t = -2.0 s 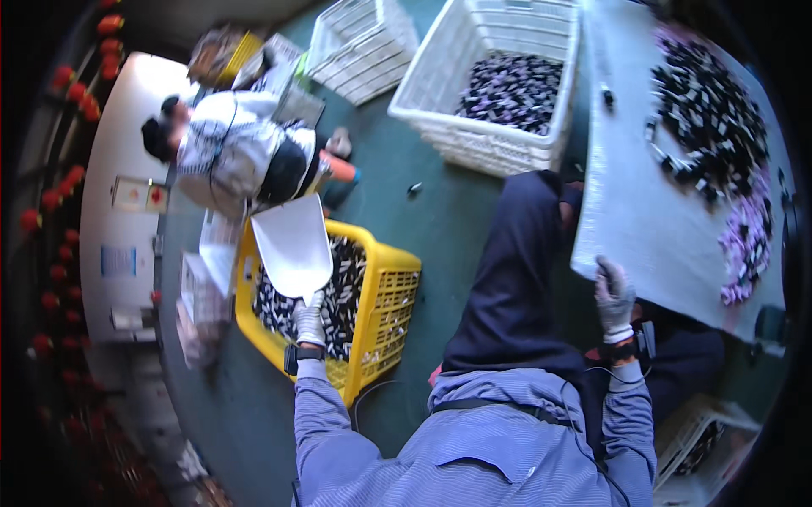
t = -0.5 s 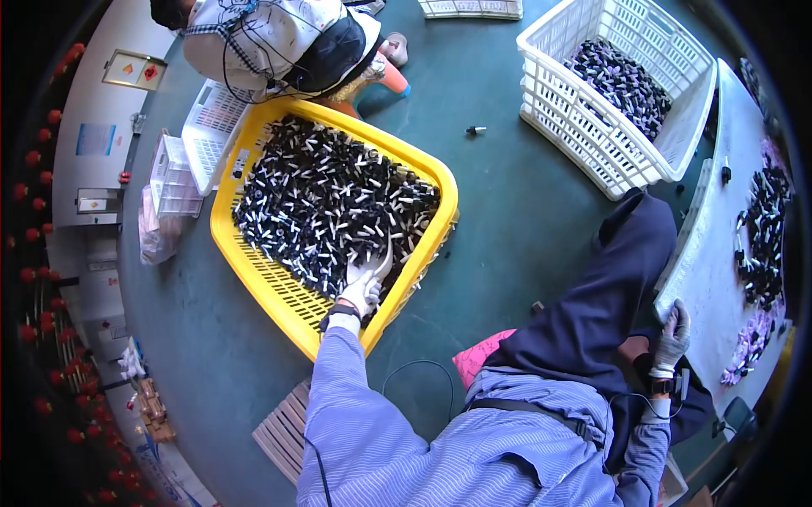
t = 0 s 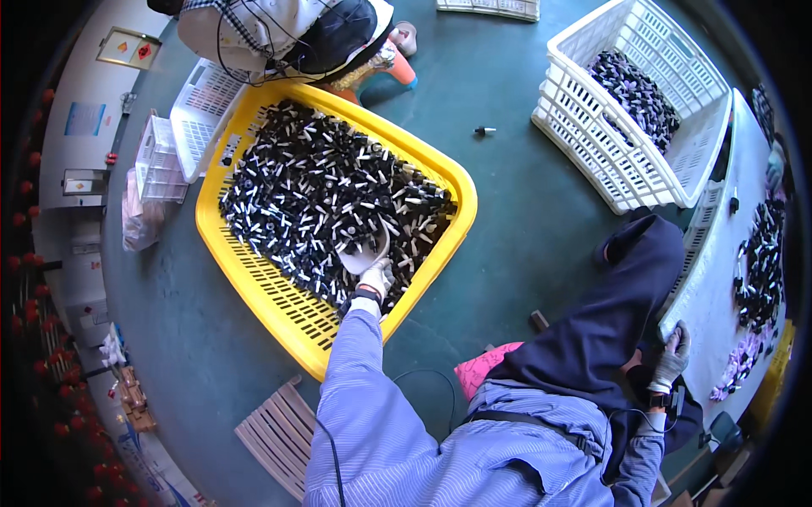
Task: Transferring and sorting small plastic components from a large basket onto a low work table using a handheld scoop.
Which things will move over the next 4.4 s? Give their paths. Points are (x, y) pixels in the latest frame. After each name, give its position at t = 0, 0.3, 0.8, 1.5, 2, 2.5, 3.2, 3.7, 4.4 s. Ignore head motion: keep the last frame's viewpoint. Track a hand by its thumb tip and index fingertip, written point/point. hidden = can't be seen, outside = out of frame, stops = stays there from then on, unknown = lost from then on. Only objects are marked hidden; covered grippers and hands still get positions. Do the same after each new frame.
white plastic scoop: (360, 243) (348, 244) (356, 223) (353, 219) (323, 184) (320, 184) (307, 179) (336, 141) (625, 83)
scoopful of black and white plastic parts: hidden hidden hidden hidden (316, 180) (313, 179) (298, 170) (328, 128) (631, 74)
left hand: (387, 257)/(387, 259) (371, 266)/(369, 267) (378, 242)/(376, 240) (383, 236)/(382, 235) (349, 194)/(346, 195) (347, 198)/(345, 201) (342, 221)/(340, 219) (372, 209)/(368, 197) (593, 163)/(584, 157)
right hand: (677, 333)/(681, 324) (672, 330)/(675, 321) (684, 333)/(687, 324) (445, 284)/(435, 264) (443, 286)/(436, 274) (441, 287)/(434, 273) (437, 281)/(430, 261) (504, 263)/(502, 242) (697, 325)/(707, 310)

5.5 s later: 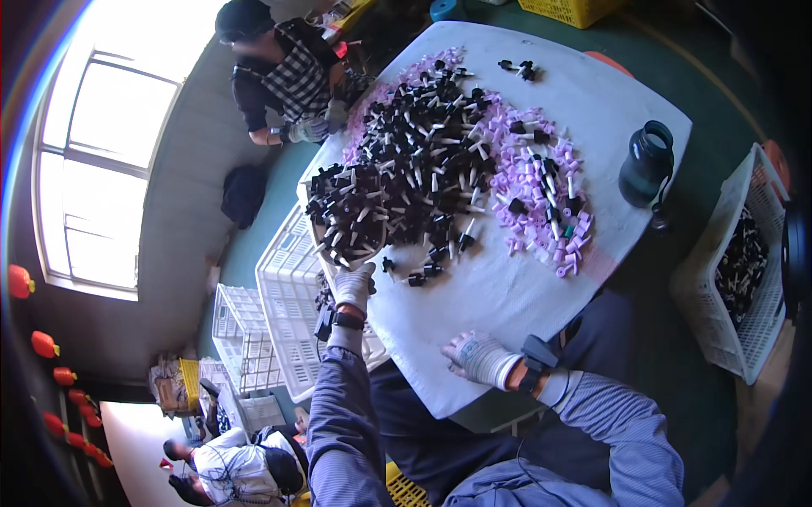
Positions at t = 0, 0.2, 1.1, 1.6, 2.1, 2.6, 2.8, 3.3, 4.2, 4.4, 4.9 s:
white plastic scoop: (346, 221) (348, 198) (354, 140) (257, 296) outside outside outside outside outside outside outside
scoopful of black and white plastic parts: (346, 210) (354, 189) (403, 171) hidden hidden hidden hidden hidden hidden hidden hidden
left hand: (372, 266)/(366, 266) (367, 245)/(359, 244) (336, 193)/(326, 177) (301, 340)/(291, 341) outside outside outside outside outside (427, 505)/(429, 506) (419, 505)/(423, 505)
right hand: (453, 368)/(450, 352) (451, 372)/(449, 357) (451, 371)/(450, 356) (457, 354)/(452, 341) (476, 335)/(463, 328) (481, 317)/(473, 308) (481, 314)/(474, 305) (486, 298)/(480, 288) (413, 504)/(410, 503) stops

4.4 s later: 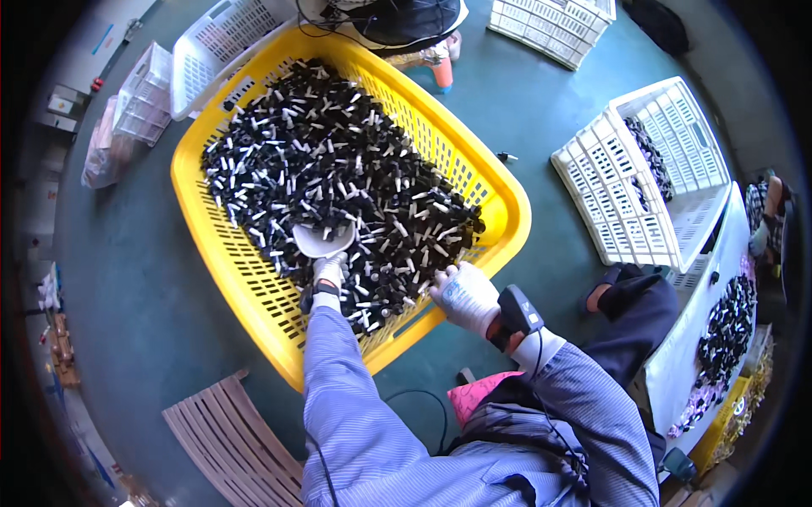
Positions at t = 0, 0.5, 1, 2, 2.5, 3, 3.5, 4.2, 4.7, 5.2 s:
white plastic scoop: (324, 232) (329, 224) (327, 217) (327, 188) (311, 162) (365, 137) (549, 125) (724, 208) (749, 306) (751, 317)
scoopful of black and white plastic parts: hidden hidden (325, 203) (323, 177) (305, 150) (359, 122) (535, 107) (723, 197) (750, 299) (746, 321)
left hand: (351, 253)/(348, 255) (351, 241)/(349, 246) (355, 229)/(354, 234) (351, 208)/(348, 214) (344, 207)/(340, 213) (388, 202)/(382, 205) (516, 200)/(510, 200) (686, 231)/(681, 225) (722, 307)/(721, 300) (727, 315)/(736, 300)
right hand: (452, 300)/(451, 295) (449, 303)/(448, 298) (449, 303)/(447, 299) (445, 301)/(444, 298) (441, 296)/(439, 289) (515, 311)/(520, 291) (669, 346)/(683, 328) (661, 380)/(667, 370) (662, 375)/(666, 366) unknown

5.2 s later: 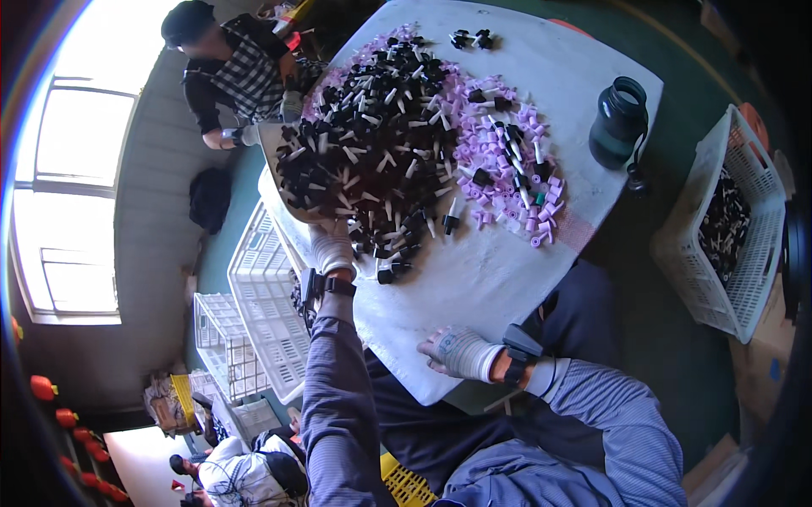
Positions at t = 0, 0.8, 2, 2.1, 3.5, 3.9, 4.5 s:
white plastic scoop: (308, 175) (319, 202) (292, 226) (279, 233) outside outside outside
scoopful of black and white plastic parts: (324, 167) (367, 216) hidden hidden hidden hidden hidden
black and white plastic nozzle: hidden hidden hidden hidden (416, 436) (416, 436) (452, 406)
left hand: (342, 220)/(320, 210) (350, 273)/(314, 260) (344, 284)/(332, 280) (333, 292)/(321, 286) outside (390, 475)/(385, 472) (466, 403)/(459, 406)

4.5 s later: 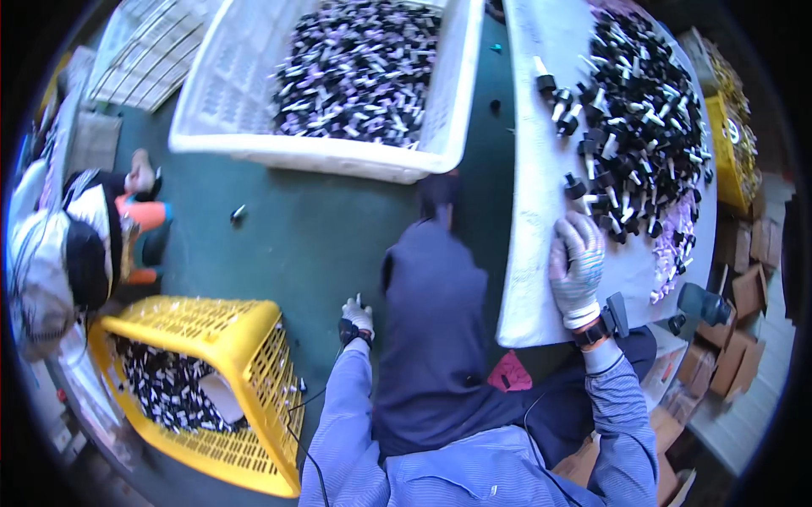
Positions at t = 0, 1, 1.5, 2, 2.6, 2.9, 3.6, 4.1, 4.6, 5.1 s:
handful of black plastic nozzles: hidden hidden hidden hidden (437, 138) hidden hidden hidden (448, 150) (596, 199)
left hand: (369, 307)/(355, 303) (470, 178)/(466, 168) (476, 148)/(467, 149) (464, 147)/(460, 152) (446, 156)/(427, 143) (434, 143)/(421, 132) (432, 151)/(421, 144) (444, 164)/(436, 160) (460, 157)/(456, 160) (606, 213)/(601, 185)
right hand: (560, 241)/(563, 223) (543, 246)/(551, 222) (542, 243)/(550, 220) (539, 240)/(550, 214) (545, 261)/(550, 229) (546, 263)/(551, 235) (545, 264)/(548, 240) (540, 255)/(548, 225) (534, 237)/(545, 216) (567, 241)/(569, 223)

